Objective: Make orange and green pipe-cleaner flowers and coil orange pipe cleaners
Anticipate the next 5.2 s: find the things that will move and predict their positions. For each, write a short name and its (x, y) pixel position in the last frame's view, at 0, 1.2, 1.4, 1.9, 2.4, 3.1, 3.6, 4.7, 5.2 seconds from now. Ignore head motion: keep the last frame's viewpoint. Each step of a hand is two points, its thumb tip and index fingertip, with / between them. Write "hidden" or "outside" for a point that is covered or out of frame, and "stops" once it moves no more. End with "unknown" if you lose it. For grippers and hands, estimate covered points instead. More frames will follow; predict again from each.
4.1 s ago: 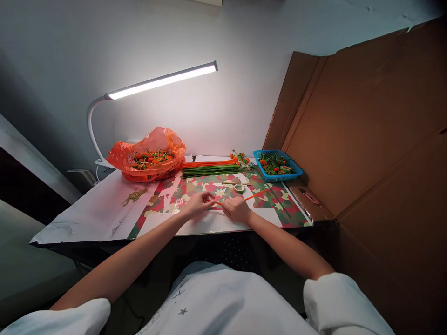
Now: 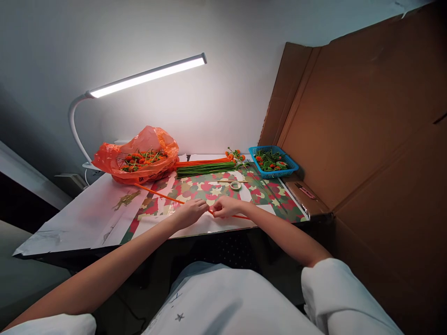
long orange pipe cleaner: (210, 211) (209, 202) stops
left hand: (203, 209)/(206, 215) (206, 200)/(204, 205) (206, 200)/(206, 204) (202, 202)/(207, 204) stops
right hand: (216, 216)/(218, 219) (213, 207)/(216, 209) (212, 203)/(215, 208) (214, 204)/(215, 208) (211, 208)/(213, 211) (209, 207)/(212, 212) (211, 206)/(214, 209) stops

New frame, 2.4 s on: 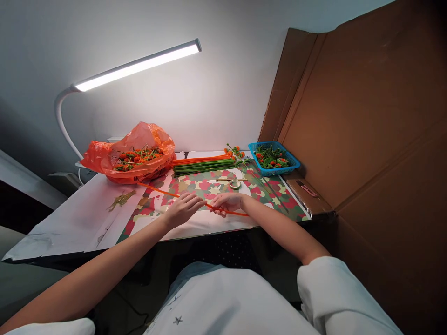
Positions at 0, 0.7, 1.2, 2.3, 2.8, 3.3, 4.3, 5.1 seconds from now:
long orange pipe cleaner: (208, 206) (206, 206) (206, 204) (206, 205) (208, 203) (219, 194) (218, 193) (219, 189)
left hand: (200, 204)/(206, 205) (198, 204)/(203, 205) (198, 204)/(203, 205) (198, 204)/(203, 206) (200, 202)/(204, 205) (216, 182)/(221, 185) (218, 185)/(215, 192) (217, 183)/(218, 186)
right hand: (209, 208)/(212, 211) (207, 207)/(210, 212) (209, 206)/(213, 209) (207, 207)/(211, 211) (210, 205)/(211, 209) (213, 185)/(216, 191) stops

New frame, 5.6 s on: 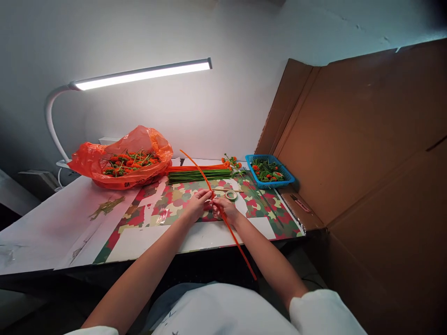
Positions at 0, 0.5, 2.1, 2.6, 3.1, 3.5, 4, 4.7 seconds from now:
long orange pipe cleaner: (215, 201) (213, 197) (253, 199) (251, 200) (251, 201) (252, 200) (253, 197) (254, 196)
thin wooden stick: (227, 191) (227, 191) (224, 175) (222, 179) (220, 183) (219, 187) (222, 193) (225, 209)
right hand: (211, 197)/(210, 203) (207, 200)/(206, 200) (228, 187)/(224, 190) (222, 195)/(220, 199) (222, 195)/(219, 200) (224, 190)/(221, 194) (228, 188)/(225, 190) (225, 187)/(223, 190)

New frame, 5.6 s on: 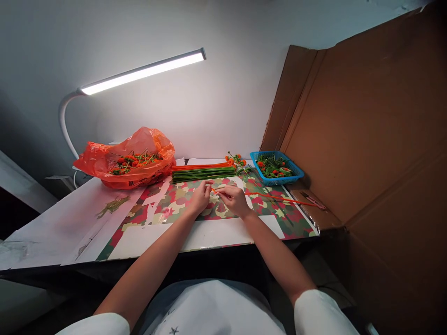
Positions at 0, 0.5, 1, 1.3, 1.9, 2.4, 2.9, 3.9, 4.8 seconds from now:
long orange pipe cleaner: (256, 195) (256, 198) (257, 199) (257, 200) (257, 200) (257, 199) (256, 202) (259, 199) (250, 212)
thin wooden stick: (221, 191) (222, 191) (224, 192) (225, 192) (226, 205) (221, 195) (219, 189) (221, 201) (209, 188)
right hand: (217, 192)/(214, 194) (214, 197)/(212, 199) (220, 190)/(219, 193) (223, 187)/(222, 189) (224, 188)/(221, 189) (222, 189)/(219, 190) (214, 197)/(212, 198) (219, 190)/(221, 193) (206, 203)/(205, 207)

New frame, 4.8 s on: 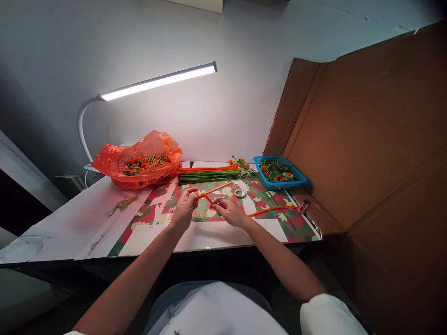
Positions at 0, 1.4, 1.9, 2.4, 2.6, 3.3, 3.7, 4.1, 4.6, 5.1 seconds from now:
long orange pipe cleaner: (254, 215) (245, 224) (253, 213) (242, 223) (248, 223) (258, 220) stops
thin wooden stick: (215, 190) (212, 198) (218, 209) (219, 197) (223, 197) (229, 200) (229, 199) (228, 198) (229, 199) (230, 206)
left hand: (199, 192)/(197, 191) (196, 209)/(196, 210) (194, 210)/(197, 224) (198, 206)/(200, 212) (202, 207)/(202, 215) (212, 201)/(215, 205) (213, 202)/(212, 206) (212, 208)/(211, 207) (213, 208)/(210, 213) (213, 208)/(208, 217)
right hand: (212, 205)/(211, 209) (229, 225)/(232, 234) (235, 212)/(236, 219) (227, 197)/(222, 196) (219, 201)/(213, 203) (211, 211)/(211, 209) (213, 205)/(213, 205) (216, 203)/(216, 203) (215, 207)/(215, 206) (211, 214)/(213, 210)

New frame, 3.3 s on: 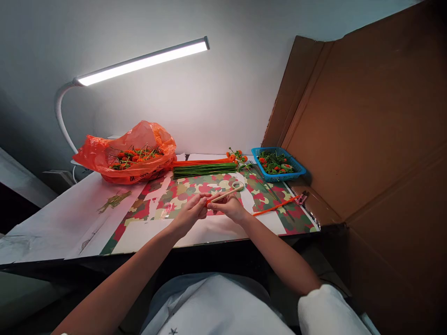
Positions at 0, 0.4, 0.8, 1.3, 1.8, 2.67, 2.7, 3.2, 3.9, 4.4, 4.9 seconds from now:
long orange pipe cleaner: (256, 214) (256, 213) (256, 212) (256, 214) (254, 214) (256, 209) (256, 209) (258, 214) (257, 206) (259, 195) (247, 190)
thin wooden stick: (226, 194) (226, 192) (225, 191) (225, 193) (227, 200) (233, 194) (233, 194) (233, 192) (225, 194) (228, 214) (219, 189)
left hand: (208, 196)/(212, 199) (209, 196)/(208, 201) (208, 202)/(207, 201) (209, 203)/(206, 207) (209, 203)/(204, 211) (212, 199)/(211, 200) (212, 199)/(211, 200) (211, 198)/(210, 202) (213, 195)/(207, 205) (213, 210)/(208, 218) (206, 198)/(197, 204)
right hand: (207, 206)/(207, 203) (210, 200)/(210, 199) (212, 197)/(212, 197) (211, 202)/(211, 201) (207, 209)/(209, 205) (215, 196)/(215, 198) (215, 196)/(215, 198) (215, 195)/(216, 196) (209, 208)/(207, 208) (212, 210)/(218, 211) (212, 195)/(209, 200)

